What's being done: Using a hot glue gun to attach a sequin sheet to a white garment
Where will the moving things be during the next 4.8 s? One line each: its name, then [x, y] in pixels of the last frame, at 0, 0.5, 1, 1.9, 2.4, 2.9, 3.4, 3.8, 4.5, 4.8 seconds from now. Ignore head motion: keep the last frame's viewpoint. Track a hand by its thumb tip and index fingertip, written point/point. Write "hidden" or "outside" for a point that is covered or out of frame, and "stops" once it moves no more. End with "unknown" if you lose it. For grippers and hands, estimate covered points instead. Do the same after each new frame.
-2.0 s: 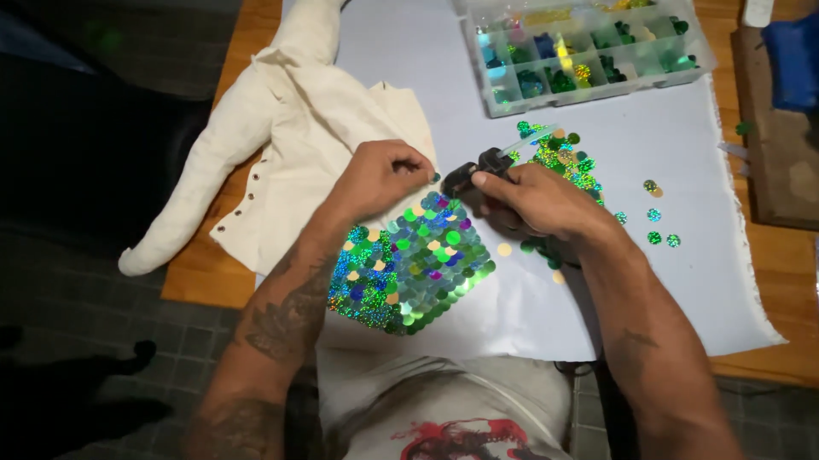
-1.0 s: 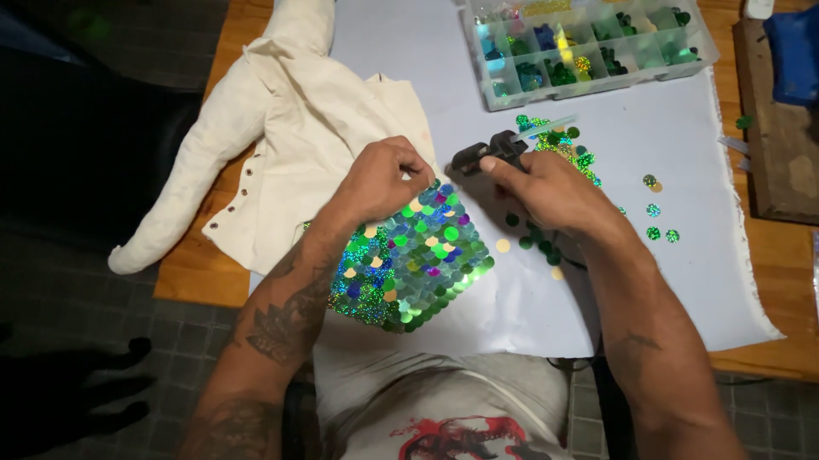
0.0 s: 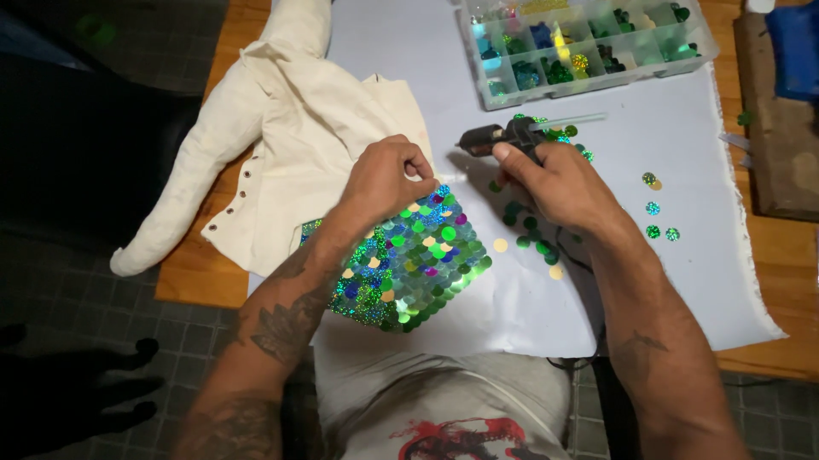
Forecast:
black hot glue gun: [505, 137] [619, 71] [669, 63] [627, 70] [510, 148] [479, 157] [485, 155] [488, 156] [497, 151] [521, 126]
teal green sequin: hidden hidden hidden [500, 180] [440, 158] [433, 170] [433, 171] [438, 176] hidden hidden
left hand: [430, 184]/[429, 180] [425, 160]/[431, 171] [505, 217]/[512, 189] [502, 174]/[504, 180] [436, 167]/[435, 158] [430, 169]/[428, 168] [426, 171]/[426, 170] [430, 174]/[431, 174] [434, 179]/[429, 175] [433, 179]/[422, 171]
right hand: [491, 152]/[515, 199] [625, 85]/[569, 107] [674, 76]/[606, 94] [631, 84]/[580, 109] [504, 154]/[509, 200] [473, 166]/[490, 209] [478, 166]/[494, 207] [478, 168]/[495, 208] [488, 160]/[507, 202] [516, 127]/[514, 182]

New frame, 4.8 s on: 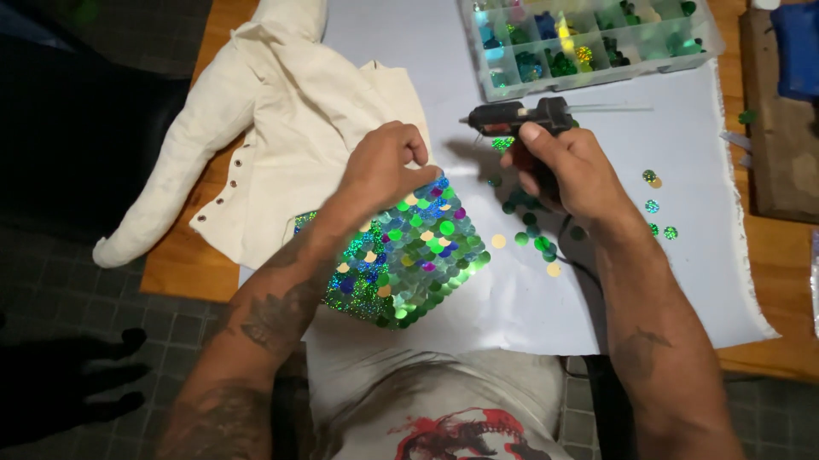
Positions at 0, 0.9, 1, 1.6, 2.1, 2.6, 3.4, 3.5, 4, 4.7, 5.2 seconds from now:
black hot glue gun: [527, 119] [577, 90] [582, 88] [575, 90] [519, 132] [558, 104] [580, 145] [589, 149] [583, 159] [634, 148] [627, 157]
white garment with sequin panel: [319, 153] [319, 153] [319, 153] [334, 132] [334, 125] stops
left hand: [433, 171]/[422, 163] [378, 178]/[431, 156] [332, 158]/[387, 100] [395, 96]/[400, 99] [298, 212]/[292, 189] [370, 243]/[336, 206] [423, 189]/[418, 149] [420, 175]/[422, 146] [421, 161]/[415, 164] [502, 153]/[504, 139] [482, 151]/[491, 151]
right hand: [522, 120]/[517, 177] [572, 104]/[535, 116] [567, 105]/[540, 113] [540, 120]/[543, 84] [483, 168]/[485, 144] [515, 138]/[509, 139] [537, 173]/[554, 174] [541, 171]/[549, 184] [549, 182]/[567, 165] [583, 175]/[588, 165] [584, 180]/[595, 157]

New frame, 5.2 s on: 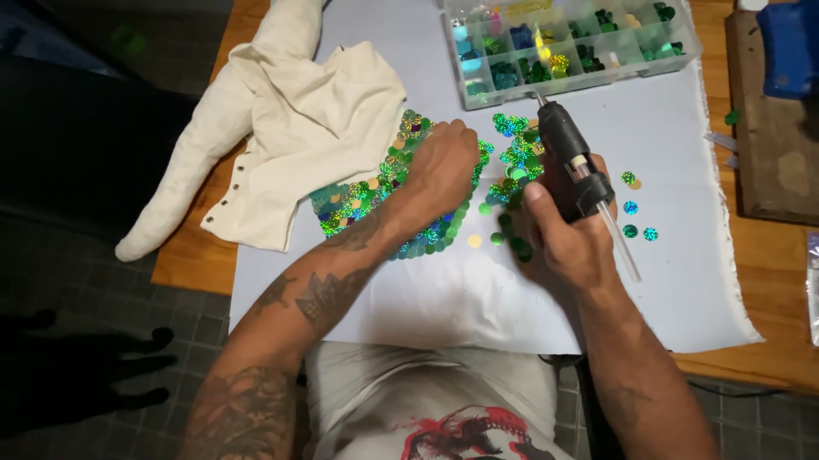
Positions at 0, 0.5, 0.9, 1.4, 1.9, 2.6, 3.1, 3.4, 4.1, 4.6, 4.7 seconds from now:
black hot glue gun: [573, 162] [584, 159] [556, 159] [554, 162] [544, 168] [489, 202] [531, 199] [534, 208] [487, 209] [471, 213] [473, 214]
white garment with sequin panel: [322, 138] [322, 138] [322, 138] [322, 138] [322, 138] [322, 138] [319, 141] [318, 167] [325, 180] stops
left hand: [456, 161]/[466, 161] [185, 187]/[200, 212] [158, 240]/[152, 234] [370, 181]/[358, 193] [343, 166]/[351, 170] [315, 254]/[311, 237] [322, 187]/[307, 180] [313, 229]/[310, 229] [258, 173]/[223, 149] [242, 210]/[233, 212] [230, 220]/[224, 223]
right hand: [534, 185]/[545, 163] [540, 185]/[544, 190] [515, 182]/[528, 165] [514, 188]/[529, 162] [507, 192]/[528, 174] [466, 227]/[472, 202] [478, 222]/[478, 224] [480, 240]/[479, 243] [461, 237]/[447, 233] [445, 242]/[444, 226] [449, 243]/[445, 230]

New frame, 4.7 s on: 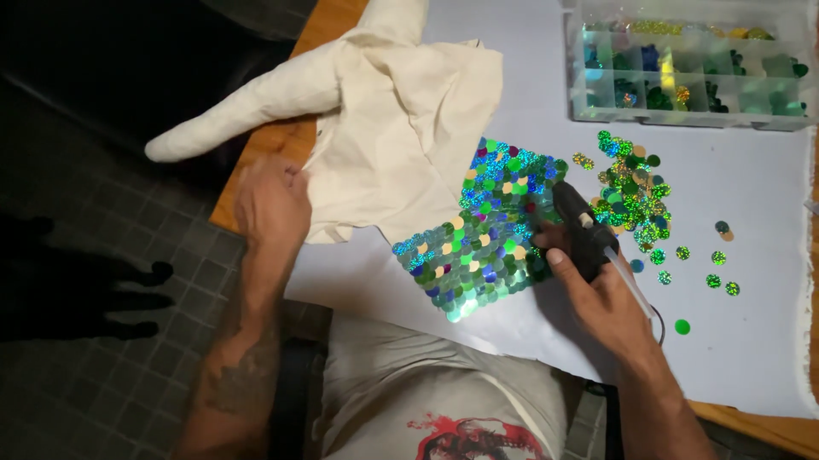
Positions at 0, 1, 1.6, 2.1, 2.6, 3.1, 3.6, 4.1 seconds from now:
black hot glue gun: [584, 230] [588, 234] [610, 241] [787, 262] [764, 267] [760, 266] [714, 241] [515, 186]
white garment with sequin panel: [398, 156] [398, 151] [400, 136] [394, 149] stops
teal green sequin: hidden hidden hidden hidden hidden hidden [570, 185] [450, 179]
left hand: [302, 174]/[295, 176] [438, 214]/[456, 169] [449, 176]/[473, 130] [591, 210]/[580, 203] [621, 203]/[615, 203] [641, 190]/[643, 188] [565, 177]/[576, 166] [448, 182]/[451, 169]
right hand: [549, 253]/[544, 238] [553, 259]/[549, 238] [575, 258]/[568, 240] [730, 263]/[747, 240] [712, 269]/[719, 253] [716, 272]/[723, 257] [667, 256]/[662, 256] [513, 199]/[544, 233]

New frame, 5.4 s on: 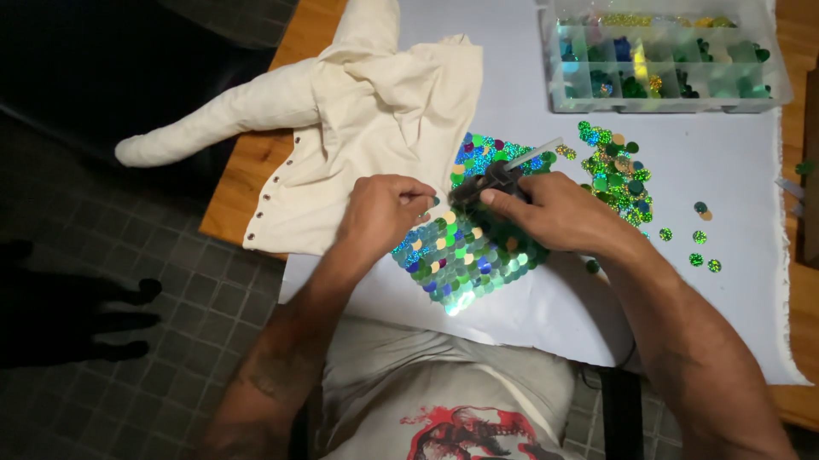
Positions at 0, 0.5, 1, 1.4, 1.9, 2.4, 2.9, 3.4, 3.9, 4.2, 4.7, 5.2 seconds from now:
black hot glue gun: [486, 187] [482, 185] [485, 186] [497, 185] [507, 181] [521, 176] [541, 162] [538, 165] [539, 162] [534, 169] [514, 185] [481, 196]
left hand: [429, 207]/[438, 199] [423, 197]/[429, 189] [420, 194]/[426, 189] [434, 195]/[435, 195] [440, 201]/[440, 200] [440, 204]/[435, 194] [417, 223]/[430, 232] [419, 229]/[430, 231] [391, 204]/[417, 207] [403, 200]/[409, 190] [398, 199]/[402, 195] [406, 200]/[411, 201]
right hand: [487, 191]/[517, 228] [480, 195]/[507, 228] [484, 193]/[511, 226] [495, 194]/[524, 229] [508, 194]/[534, 228] [514, 186]/[537, 224] [537, 168]/[547, 221] [535, 172]/[543, 221] [536, 180]/[543, 223] [537, 182]/[546, 223] [513, 198]/[529, 237] [479, 207]/[505, 237]

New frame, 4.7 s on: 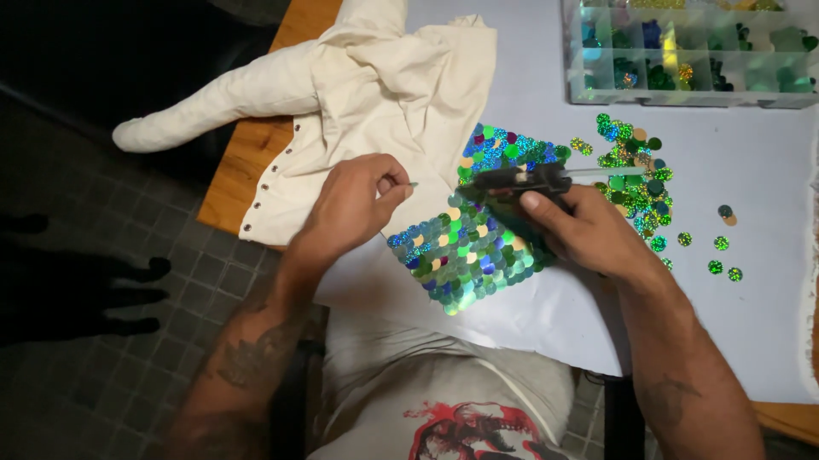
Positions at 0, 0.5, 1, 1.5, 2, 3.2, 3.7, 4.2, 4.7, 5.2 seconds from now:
black hot glue gun: [523, 184] [488, 195] [479, 190] [490, 187] [515, 180] [539, 163] [539, 166] [533, 171] [499, 199] [488, 194]
teal green sequin: [413, 185] [420, 195] [420, 197] [435, 207] hidden hidden hidden hidden hidden hidden
left hand: [400, 194]/[405, 189] [408, 195]/[414, 196] [411, 200]/[420, 198] [424, 206]/[430, 201] [438, 205]/[441, 202] [395, 209]/[424, 212] [414, 214]/[433, 223] [426, 224]/[433, 231] [404, 210]/[419, 210] [389, 194]/[388, 189]
right hand: [522, 199]/[536, 240] [484, 207]/[511, 239] [472, 199]/[502, 236] [481, 198]/[516, 237] [514, 191]/[543, 233] [530, 176]/[549, 233] [530, 180]/[551, 240] [528, 185]/[548, 243] [496, 213]/[517, 241] [485, 206]/[510, 239]

